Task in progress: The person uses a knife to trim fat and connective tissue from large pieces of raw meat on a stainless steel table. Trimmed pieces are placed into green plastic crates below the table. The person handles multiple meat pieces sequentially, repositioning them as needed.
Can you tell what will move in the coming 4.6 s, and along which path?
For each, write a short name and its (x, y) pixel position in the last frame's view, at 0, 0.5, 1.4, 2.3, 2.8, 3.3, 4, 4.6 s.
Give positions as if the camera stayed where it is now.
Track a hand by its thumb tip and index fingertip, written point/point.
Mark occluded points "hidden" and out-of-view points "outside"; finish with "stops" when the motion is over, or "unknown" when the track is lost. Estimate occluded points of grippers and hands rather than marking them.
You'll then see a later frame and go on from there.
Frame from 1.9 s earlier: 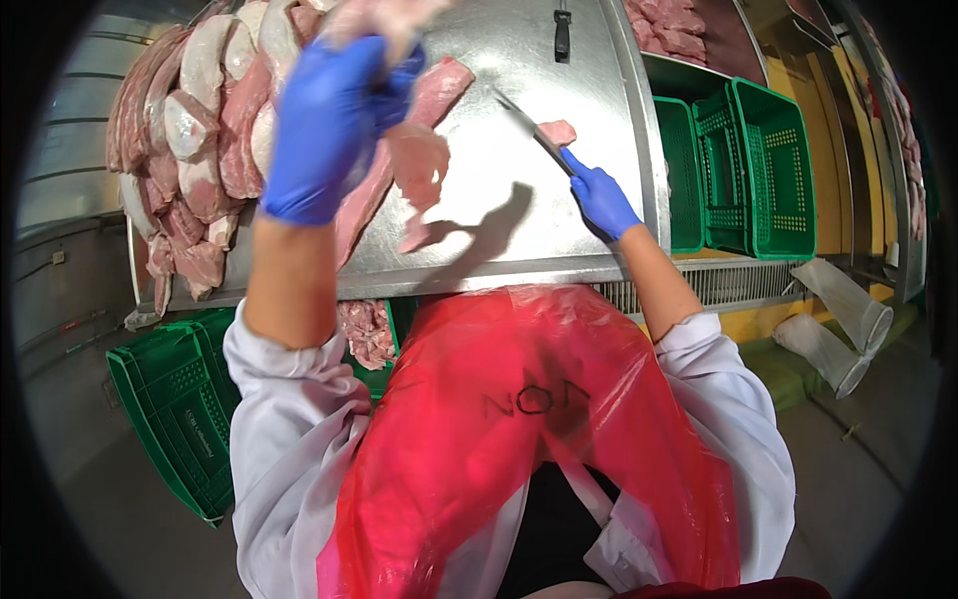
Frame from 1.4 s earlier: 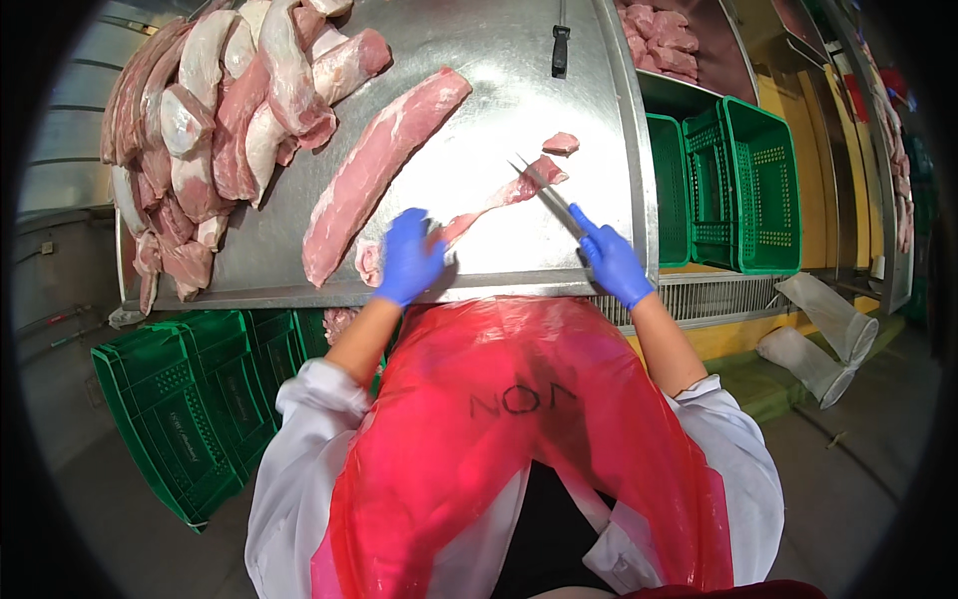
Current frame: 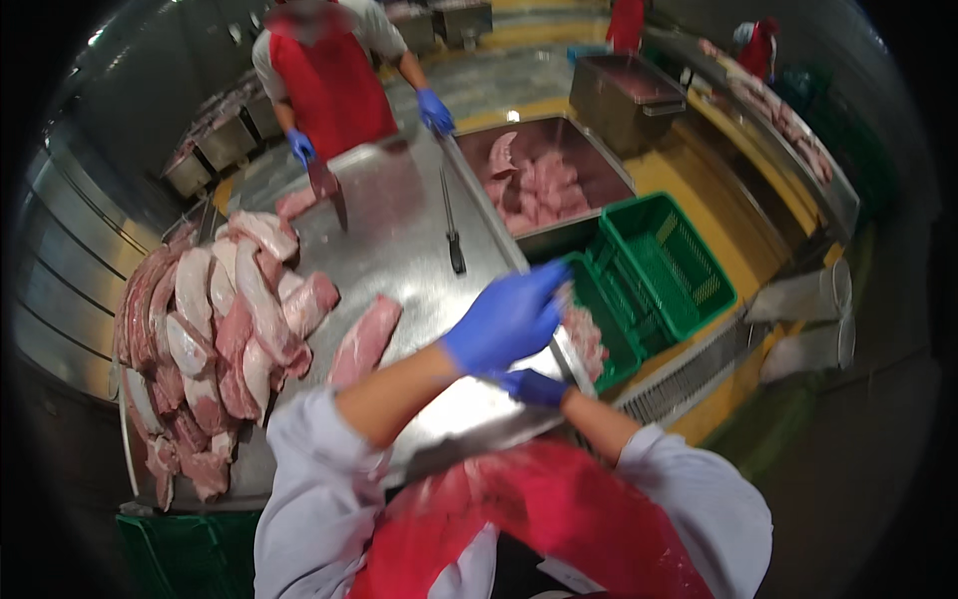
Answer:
large black-handled knife: hidden (629, 388) (470, 343) (541, 377) (501, 346) (445, 321) (440, 331) (444, 372)
small pink meat scrap: hidden (485, 325) (320, 522) hidden hidden hidden hidden hidden
long trimmed pink pork loin: (361, 350) (361, 350) (361, 350) (415, 389) (426, 383) (418, 388) stops
left hand: (563, 305)/(560, 289) (496, 340)/(498, 321) (330, 523)/(315, 511) (423, 397)/(408, 364) (428, 312)/(430, 308) (422, 309)/(425, 305) (432, 296)/(431, 294) (432, 287)/(432, 285)
right hand: (504, 393)/(486, 370) (641, 422)/(632, 412) (489, 368)/(488, 368) (548, 411)/(546, 411) (510, 370)/(514, 376) (447, 338)/(453, 308) (441, 341)/(443, 310) (451, 387)/(446, 350)

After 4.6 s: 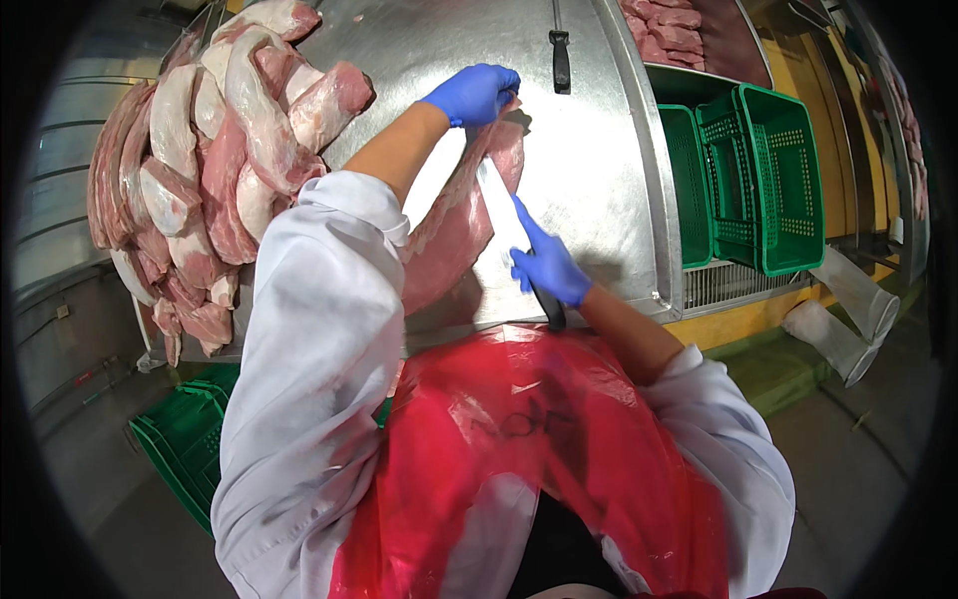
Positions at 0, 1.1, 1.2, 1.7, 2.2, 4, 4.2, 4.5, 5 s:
large black-handled knife: (507, 222) (463, 273) (453, 237) (440, 268) (427, 303) (375, 351) (442, 294) (468, 242) (448, 255)
long trimmed pink pork loin: (457, 225) (436, 227) (436, 227) (436, 227) (436, 227) (436, 227) (436, 227) (436, 227) (424, 223)
long thin meat strip: (491, 127) (461, 151) (459, 162) (410, 226) (306, 327) hidden (216, 456) (313, 414) hidden
left hand: (512, 100)/(511, 96) (504, 73)/(493, 68) (520, 72)/(505, 66) (473, 80)/(463, 76) (266, 112)/(268, 102) unknown
right hand: (514, 246)/(515, 191) (473, 295)/(476, 235) (459, 259)/(465, 203) (446, 288)/(452, 237) (439, 332)/(433, 280) (389, 368)/(376, 326) (453, 328)/(452, 276) (471, 262)/(471, 202) (476, 297)/(456, 245)

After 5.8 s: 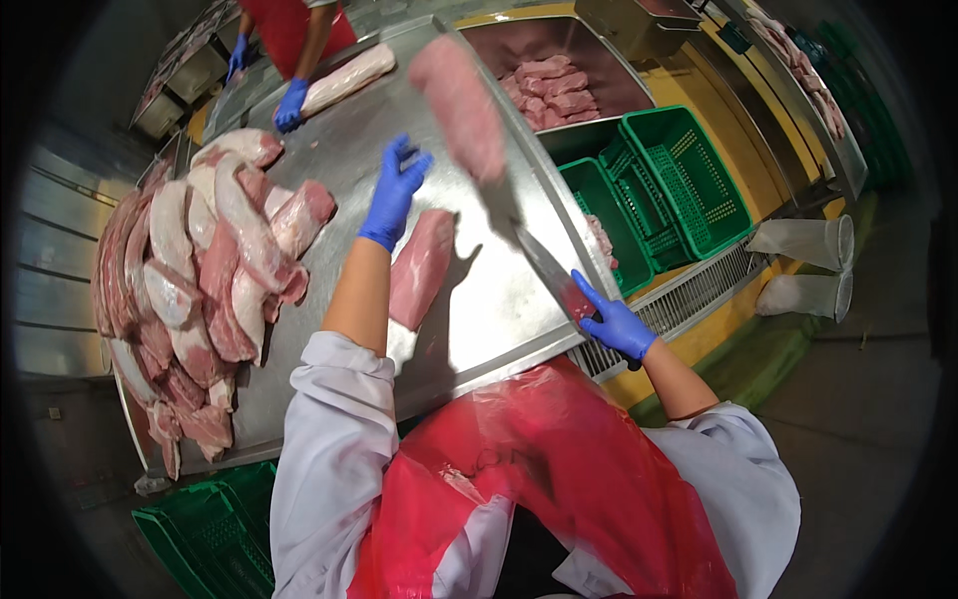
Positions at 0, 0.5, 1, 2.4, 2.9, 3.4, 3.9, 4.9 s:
large black-handled knife: (566, 289) (621, 255) (602, 253) (568, 262) (430, 205) (419, 253) (422, 246) (454, 358)
pink pork loin half: (421, 267) (466, 174) hidden hidden hidden hidden hidden hidden
long fat-covered pork loin: (247, 225) (247, 225) (253, 227) (379, 287) (389, 271) (390, 271) (377, 246) (349, 239)
left hand: (424, 176)/(412, 160) (459, 150)/(450, 144) (270, 230)/(253, 240) (352, 224)/(363, 220) (387, 210)/(371, 176) (387, 206)/(363, 177) (384, 280)/(364, 243) (346, 264)/(324, 240)
right hand: (585, 325)/(579, 273) (622, 293)/(634, 248) (610, 299)/(617, 249) (581, 301)/(579, 253) (432, 218)/(434, 187) (428, 274)/(427, 235) (429, 261)/(427, 226) (477, 378)/(461, 336)

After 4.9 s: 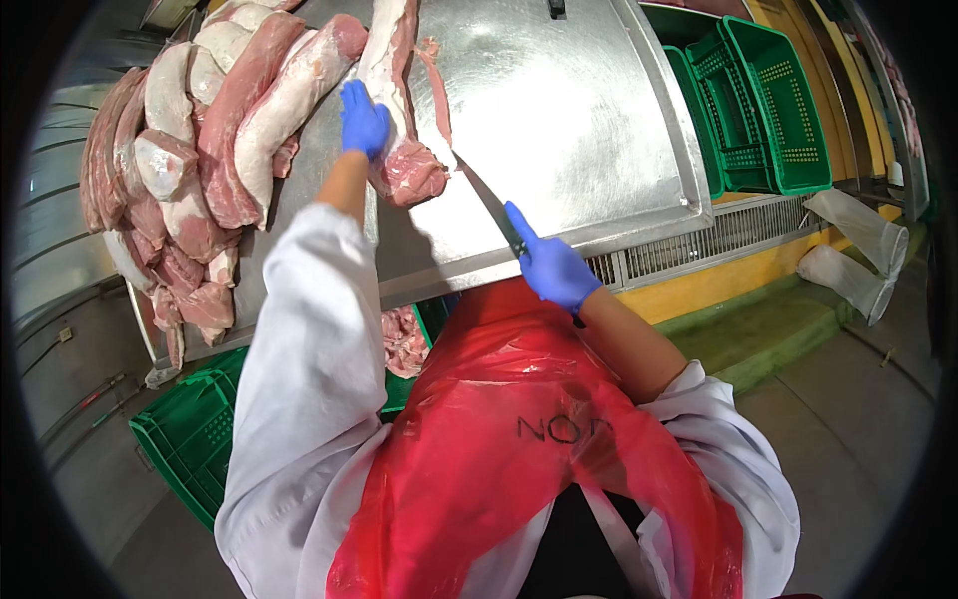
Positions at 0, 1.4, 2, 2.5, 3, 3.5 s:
large black-handled knife: (506, 228) (469, 240) (448, 267) (609, 242) (702, 199) (626, 134)
narrow fatty meat trimming: (440, 102) (440, 102) (440, 102) (426, 104) (467, 89) (335, 308)
left hand: (382, 107)/(357, 79) (351, 150)/(337, 124) (359, 148)/(331, 127) (447, 140)/(416, 103) (491, 82)/(485, 85) (326, 303)/(328, 304)
right hand: (531, 257)/(519, 202) (476, 271)/(483, 218) (475, 306)/(461, 253) (618, 300)/(633, 236) (705, 249)/(722, 194) (652, 177)/(642, 116)

